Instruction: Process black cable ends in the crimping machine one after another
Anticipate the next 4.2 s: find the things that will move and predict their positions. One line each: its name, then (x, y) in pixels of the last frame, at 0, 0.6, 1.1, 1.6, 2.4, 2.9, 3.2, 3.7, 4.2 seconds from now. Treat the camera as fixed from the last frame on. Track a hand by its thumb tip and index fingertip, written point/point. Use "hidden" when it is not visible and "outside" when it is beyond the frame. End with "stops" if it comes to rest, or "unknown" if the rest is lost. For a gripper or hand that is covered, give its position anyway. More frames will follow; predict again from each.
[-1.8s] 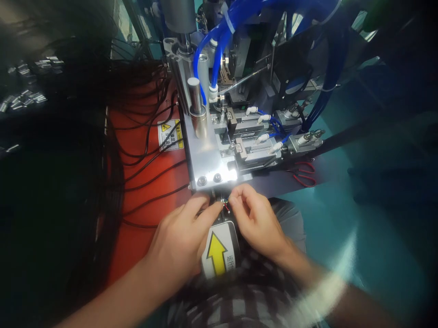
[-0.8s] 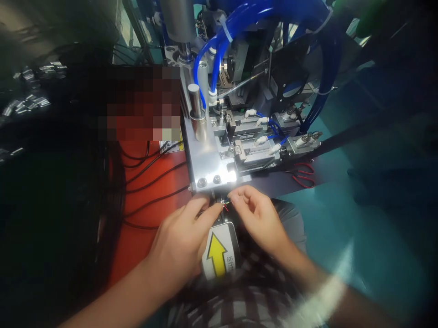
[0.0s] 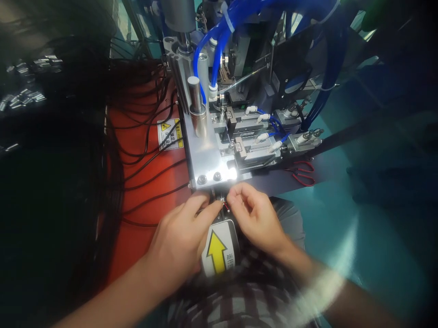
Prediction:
right hand: (229, 197)/(228, 204) (229, 195)/(229, 201) (233, 194)/(232, 202) (227, 198)/(227, 204) (230, 209)/(230, 216) (233, 204)/(231, 211) (231, 202)/(233, 207) (229, 194)/(232, 208) (230, 194)/(233, 206)

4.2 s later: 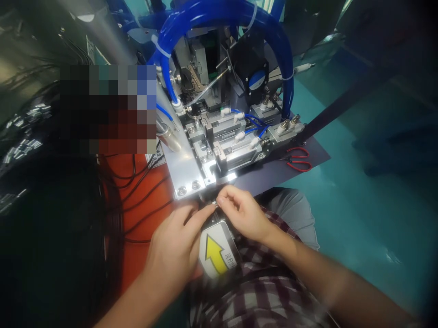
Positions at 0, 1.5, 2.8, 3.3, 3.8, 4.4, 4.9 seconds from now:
black cable with stripped wire ends: (215, 206) (212, 208) (211, 209) (184, 222) (181, 223) (164, 199) (150, 215)
left hand: (198, 222)/(211, 208) (194, 222)/(207, 210) (183, 229)/(205, 212) (152, 241)/(169, 231) (153, 244)/(169, 231) (145, 205)/(159, 202) (107, 291)/(129, 287)
right hand: (220, 198)/(224, 209) (220, 199)/(224, 209) (218, 199)/(224, 210) (219, 200)/(225, 209) (238, 207)/(244, 219) (248, 243)/(257, 250) (246, 263)/(257, 267)

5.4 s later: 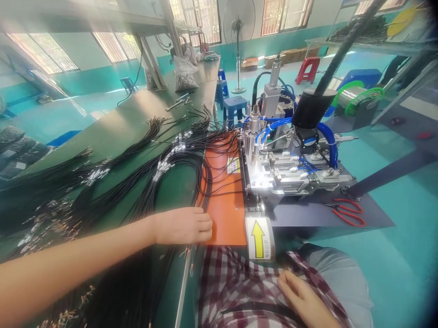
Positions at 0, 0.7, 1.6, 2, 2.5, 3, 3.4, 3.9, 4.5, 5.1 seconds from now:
black cable with stripped wire ends: (194, 246) (247, 221) (211, 218) (233, 220) (265, 224) (257, 212) (254, 211) (252, 212) (250, 210) (250, 208)
left hand: (206, 233)/(206, 240) (238, 217)/(246, 221) (215, 187)/(218, 189) (248, 244)/(256, 225) (262, 225)/(264, 234) (258, 210)/(257, 219) (254, 209)/(252, 208) (253, 207)/(251, 213) (249, 205)/(248, 214) (250, 205)/(249, 214)
right hand: (275, 278)/(284, 293) (283, 271)/(285, 280) (217, 278)/(208, 275) (254, 245)/(245, 244) (266, 224)/(266, 230) (261, 216)/(260, 216) (258, 214)/(258, 219) (253, 216)/(256, 224) (254, 217)/(254, 220) (258, 214)/(252, 213)

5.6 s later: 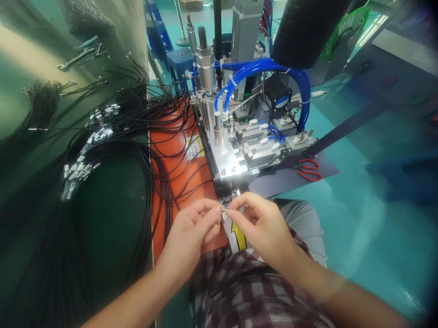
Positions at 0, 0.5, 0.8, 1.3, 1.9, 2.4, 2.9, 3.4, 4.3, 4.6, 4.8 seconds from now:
black cable with stripped wire ends: (223, 210) (220, 206) (221, 207) (226, 212) (232, 204) (238, 199) (235, 201) stops
left hand: (222, 207)/(223, 217) (220, 202)/(218, 212) (221, 203)/(220, 213) (230, 212)/(227, 219) (238, 201)/(233, 211) (240, 197)/(237, 205) (233, 197)/(231, 207) (234, 197)/(231, 207) (235, 197)/(232, 202) stops
right hand: (229, 210)/(230, 216) (227, 209)/(226, 214) (225, 208)/(226, 213) (230, 208)/(231, 217) (237, 200)/(233, 203) (242, 198)/(243, 204) (242, 197)/(239, 200) (243, 203)/(238, 208) (243, 203)/(242, 204) (243, 203)/(241, 204) (241, 203)/(238, 199)

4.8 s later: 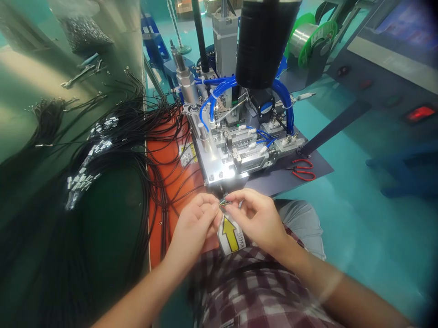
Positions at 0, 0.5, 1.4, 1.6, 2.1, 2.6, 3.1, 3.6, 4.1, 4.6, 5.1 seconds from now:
black cable with stripped wire ends: (222, 204) (221, 205) (223, 210) (224, 210) (224, 207) (226, 208) (228, 212) (229, 213) (227, 210) (226, 211) (225, 207)
left hand: (221, 201)/(218, 208) (221, 201)/(217, 207) (223, 205)/(220, 210) (226, 207)/(223, 211) (223, 204)/(223, 210) (229, 210)/(225, 213) (232, 215)/(226, 218) (233, 219)/(229, 223) (227, 210)/(221, 222) stops
right hand: (229, 207)/(226, 203) (230, 211)/(223, 206) (231, 211)/(230, 214) (230, 206)/(229, 211) (231, 204)/(231, 210) (232, 206)/(233, 212) (233, 209)/(233, 213) (234, 211)/(236, 218) (231, 205)/(230, 210) (232, 211)/(235, 219) (231, 208)/(226, 205)

